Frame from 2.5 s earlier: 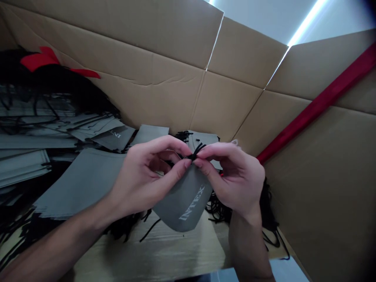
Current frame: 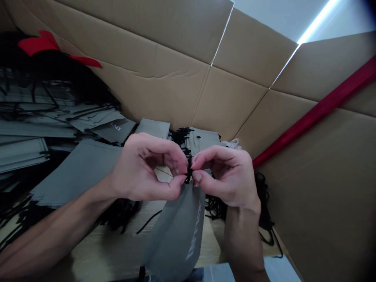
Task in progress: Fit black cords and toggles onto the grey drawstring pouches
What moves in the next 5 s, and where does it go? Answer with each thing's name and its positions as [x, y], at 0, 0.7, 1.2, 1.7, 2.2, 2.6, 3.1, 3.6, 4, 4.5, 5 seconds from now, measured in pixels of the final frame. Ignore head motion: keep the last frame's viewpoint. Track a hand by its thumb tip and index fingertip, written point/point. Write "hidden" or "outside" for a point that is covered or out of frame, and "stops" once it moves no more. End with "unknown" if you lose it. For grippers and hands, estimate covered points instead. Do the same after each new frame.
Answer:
grey INTEX pouch with black drawstring: [179, 227] [169, 200] [180, 205] [181, 194] [180, 213] [183, 188] [178, 199] [184, 192] [181, 198] [186, 203] [185, 181]
left hand: [182, 176]/[185, 178] [183, 168]/[186, 173] [186, 164]/[188, 165] [187, 166]/[186, 169] [185, 173]/[182, 177] [183, 174]/[188, 168] [187, 165]/[188, 170] [188, 169]/[191, 166] [187, 163]/[187, 168] [189, 169]/[187, 171] [193, 164]/[181, 178]
right hand: [191, 175]/[192, 171] [197, 170]/[192, 170] [196, 164]/[194, 162] [197, 164]/[193, 171] [197, 169]/[197, 173] [201, 163]/[198, 168] [199, 164]/[195, 170] [202, 161]/[197, 168] [198, 162]/[194, 170] [203, 163]/[201, 168] [198, 167]/[205, 152]

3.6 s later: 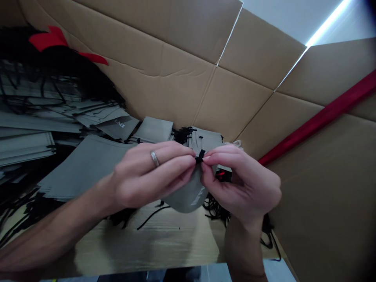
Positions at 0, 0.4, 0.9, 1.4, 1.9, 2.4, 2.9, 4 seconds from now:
grey INTEX pouch with black drawstring: [188, 190] [185, 196] [189, 200] [188, 179] [182, 187] [182, 189] [178, 193] [162, 220]
left hand: [191, 167]/[195, 165] [192, 162]/[192, 167] [193, 168]/[192, 170] [197, 163]/[185, 177] [191, 166]/[187, 180] [191, 167]/[185, 181] [190, 168]/[184, 181] [187, 180]/[166, 196]
right hand: [207, 160]/[202, 167] [202, 161]/[199, 169] [208, 162]/[206, 168] [202, 166]/[210, 151] [203, 173]/[209, 154] [208, 166]/[212, 160] [206, 174]/[209, 155] [200, 188]/[202, 173]

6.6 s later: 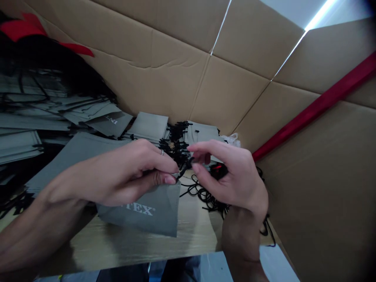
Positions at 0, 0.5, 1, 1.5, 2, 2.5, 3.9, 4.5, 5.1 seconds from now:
grey INTEX pouch with black drawstring: [144, 205] [138, 223] [139, 204] [149, 196] [152, 193] [159, 191] [165, 189] [170, 192] [181, 132]
left hand: [176, 171]/[151, 184] [174, 187]/[159, 209] unknown
right hand: [194, 165]/[187, 159] [189, 187]/[191, 185] [188, 169]/[182, 162] [195, 152]/[184, 154] [197, 156]/[188, 146] [197, 153]/[191, 153] [200, 143]/[195, 150] [187, 183]/[193, 159] [192, 146]/[207, 114]

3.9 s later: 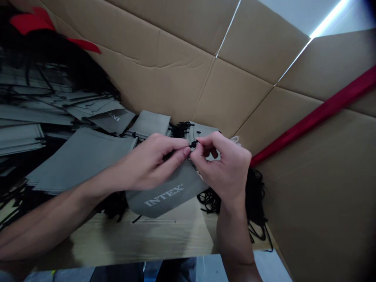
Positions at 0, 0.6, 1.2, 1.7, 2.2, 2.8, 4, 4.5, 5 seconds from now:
grey INTEX pouch with black drawstring: [166, 188] [171, 191] [184, 132] [178, 152] [170, 175] [177, 180] [181, 187] [179, 195] [175, 203]
left hand: [188, 151]/[171, 165] [191, 149]/[172, 166] [174, 129]/[163, 130] [176, 123]/[164, 143] [189, 147]/[189, 143] [188, 149]/[190, 147] [181, 159]/[184, 162] [181, 164]/[180, 166] [181, 163]/[182, 166]
right hand: [202, 144]/[197, 151] [188, 183]/[195, 159] [195, 146]/[210, 115] [193, 142]/[187, 143] [186, 154]/[189, 152] [196, 150]/[191, 150] [196, 160]/[189, 167] [196, 163]/[192, 167] [191, 164]/[187, 163]

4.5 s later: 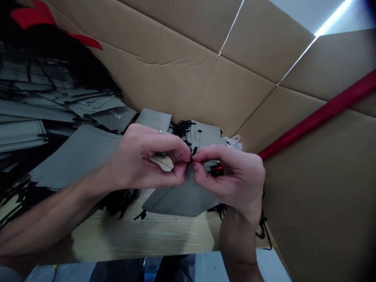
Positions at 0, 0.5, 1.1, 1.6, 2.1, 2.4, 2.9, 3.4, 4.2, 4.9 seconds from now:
grey INTEX pouch with black drawstring: [182, 193] [178, 200] [186, 184] [181, 187] [179, 196] [182, 187] [186, 181] [185, 187] [180, 184] [171, 180]
left hand: [184, 162]/[184, 164] [184, 162]/[186, 164] [186, 160]/[187, 161] [182, 156]/[183, 162] [186, 163]/[184, 166] [189, 153]/[190, 156] [189, 155]/[188, 164] [186, 160]/[184, 164] [188, 159]/[189, 157] [195, 153]/[183, 148]
right hand: [199, 162]/[195, 165] [194, 162]/[190, 161] [200, 159]/[194, 163] [198, 157]/[191, 162] [194, 164]/[192, 161] [197, 153]/[195, 151] [198, 152]/[191, 157] [194, 162]/[192, 160] [201, 156]/[197, 160] [196, 150]/[191, 154]

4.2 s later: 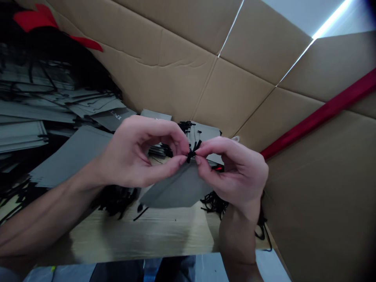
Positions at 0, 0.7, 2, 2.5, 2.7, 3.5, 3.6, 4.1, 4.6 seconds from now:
grey INTEX pouch with black drawstring: [179, 184] [171, 180] [187, 182] [187, 185] [188, 186] [184, 198] [183, 191] [185, 183] [191, 180]
left hand: [188, 159]/[188, 157] [194, 154]/[182, 149] [187, 158]/[188, 157] [187, 159]/[189, 155] [188, 163]/[189, 158] [189, 161]/[190, 159] [189, 160]/[190, 159] [185, 161]/[189, 164] [188, 167]/[196, 168]
right hand: [200, 156]/[196, 160] [195, 150]/[190, 154] [199, 157]/[195, 160] [202, 154]/[196, 158] [199, 155]/[194, 158] [200, 157]/[199, 158] [200, 157]/[199, 158] [198, 159]/[196, 159] [203, 157]/[199, 162]

